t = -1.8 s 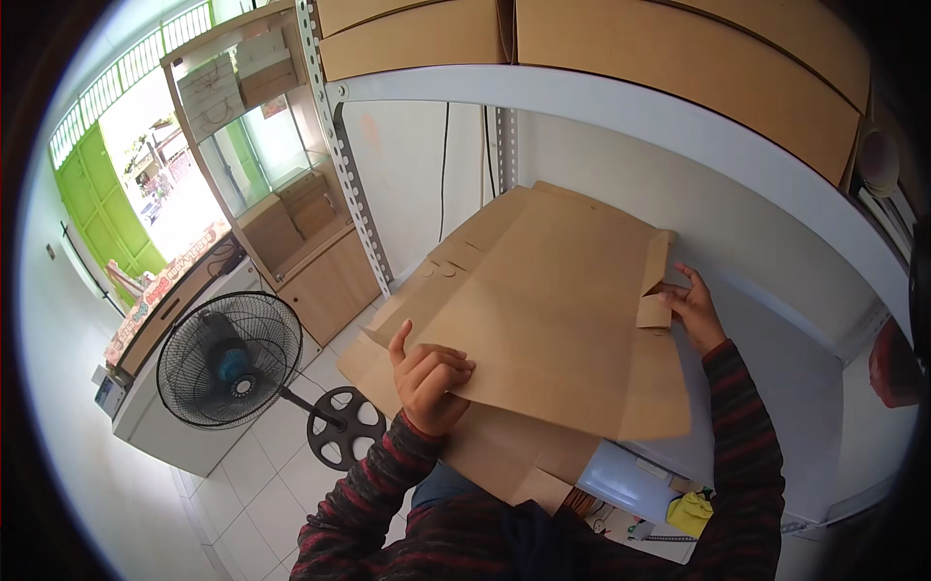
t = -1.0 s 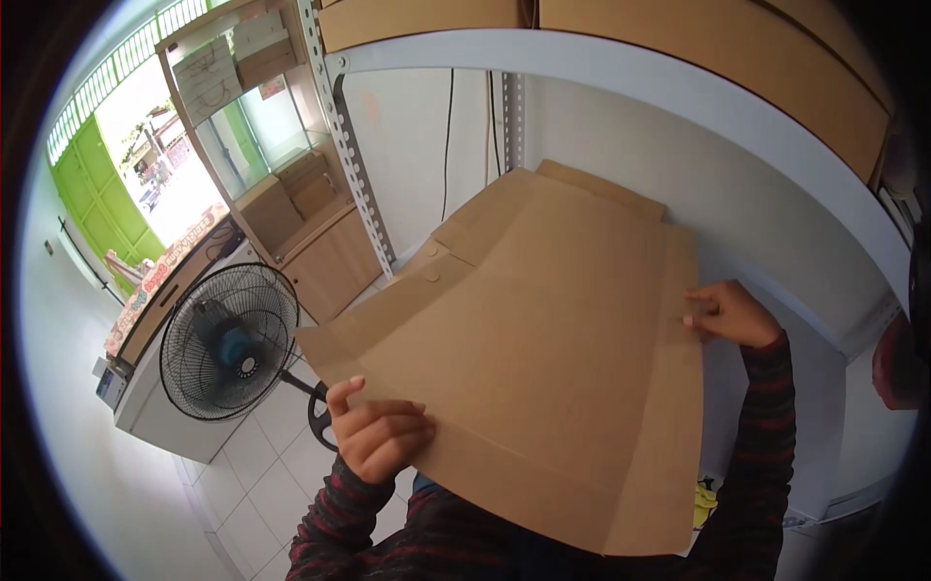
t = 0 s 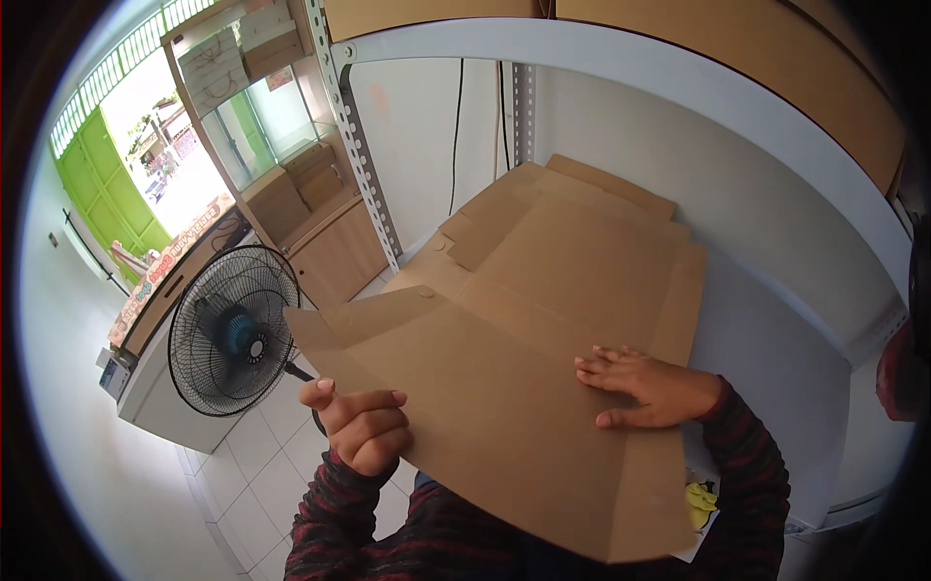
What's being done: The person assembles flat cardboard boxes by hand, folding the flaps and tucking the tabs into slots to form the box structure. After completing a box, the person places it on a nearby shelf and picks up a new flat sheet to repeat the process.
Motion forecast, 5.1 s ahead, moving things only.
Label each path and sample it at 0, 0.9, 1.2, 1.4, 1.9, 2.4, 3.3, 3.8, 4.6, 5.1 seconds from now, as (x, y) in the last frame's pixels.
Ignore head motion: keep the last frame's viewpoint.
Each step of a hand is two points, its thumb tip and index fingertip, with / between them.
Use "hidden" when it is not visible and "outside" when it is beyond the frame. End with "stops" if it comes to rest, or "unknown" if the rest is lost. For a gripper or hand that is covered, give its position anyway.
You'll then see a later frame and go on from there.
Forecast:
flat brown cardboard box blank with donut print: (535, 341) (548, 315) (567, 273) (569, 284) (565, 293) (550, 335) (526, 342) (593, 305) (545, 343) (591, 312)
left hand: (399, 421)/(403, 436) (467, 322)/(419, 320) (588, 199)/(555, 141) (587, 227)/(562, 188) (584, 222)/(555, 184) (426, 405)/(405, 362) (401, 461)/(408, 464) (436, 331)/(467, 318) (588, 336)/(577, 286) (599, 327)/(589, 274)
right hand: (599, 428)/(586, 371) (604, 350)/(576, 345) (663, 278)/(612, 291) (656, 281)/(608, 290) (658, 278)/(613, 284) (646, 280)/(624, 273) (695, 240)/(698, 228) (807, 210)/(807, 206) (560, 477)/(539, 461) (789, 230)/(782, 211)

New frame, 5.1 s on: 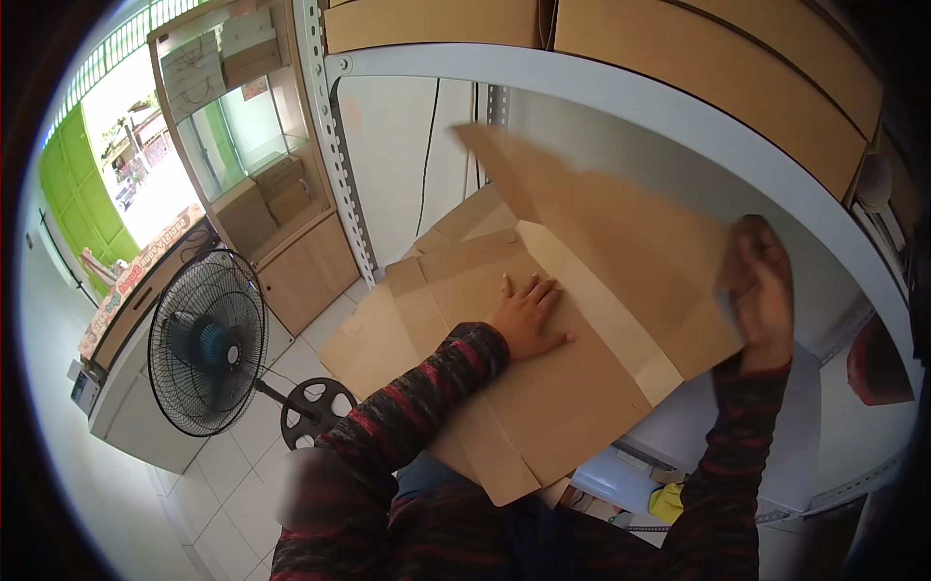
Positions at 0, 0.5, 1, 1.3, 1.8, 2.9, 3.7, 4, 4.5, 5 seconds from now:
flat brown cardboard box blank with donut print: (560, 322) (549, 333) (556, 323) (556, 319) (507, 355) (544, 328) (543, 336) (545, 335) (528, 323) (538, 329)
left hand: (566, 337)/(555, 288) (560, 333)/(541, 280) (579, 330)/(530, 266) (572, 329)/(531, 266) (572, 336)/(539, 275) (571, 328)/(562, 280) (563, 325)/(554, 278) (656, 378)/(644, 326) (642, 336)/(648, 322) (651, 387)/(646, 327)
right hand: (747, 237)/(739, 221) (730, 273)/(705, 270) (699, 289)/(703, 266) (715, 293)/(712, 279) (590, 438)/(579, 425) (708, 301)/(705, 286) (717, 308)/(718, 304) (740, 305)/(727, 298) (711, 305)/(711, 286) (724, 299)/(714, 293)

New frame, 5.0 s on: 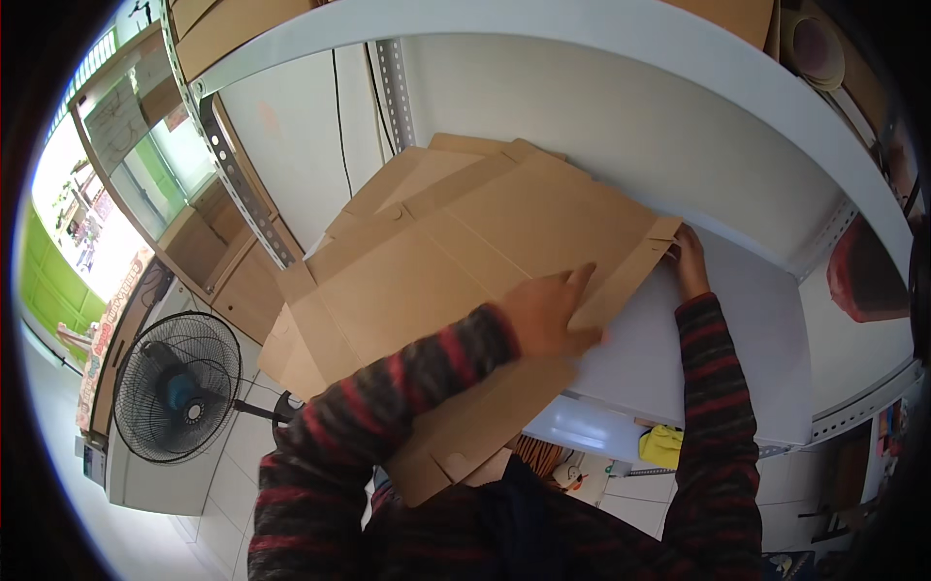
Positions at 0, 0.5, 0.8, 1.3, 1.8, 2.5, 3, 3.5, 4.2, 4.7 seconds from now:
flat brown cardboard box blank with donut print: (473, 290) (462, 287) (466, 283) (469, 288) (470, 303) (511, 315) (529, 265) (539, 270) (449, 318) (441, 294)
left hand: (600, 336)/(584, 269) (506, 384)/(510, 349) (489, 363)/(498, 345) (543, 407)/(561, 356) (351, 393)/(332, 408) (327, 343)/(332, 304) (349, 302)/(352, 276) (485, 375)/(487, 348) (306, 396)/(310, 322) (312, 302)/(310, 263)
right hand: (679, 225)/(668, 220) (680, 219)/(662, 222) (679, 221)/(664, 220) (665, 240)/(659, 219) (679, 220)/(666, 215) (677, 247)/(664, 237) (704, 237)/(674, 234) (730, 255)/(695, 233) (623, 272)/(608, 271) (603, 309)/(571, 279)

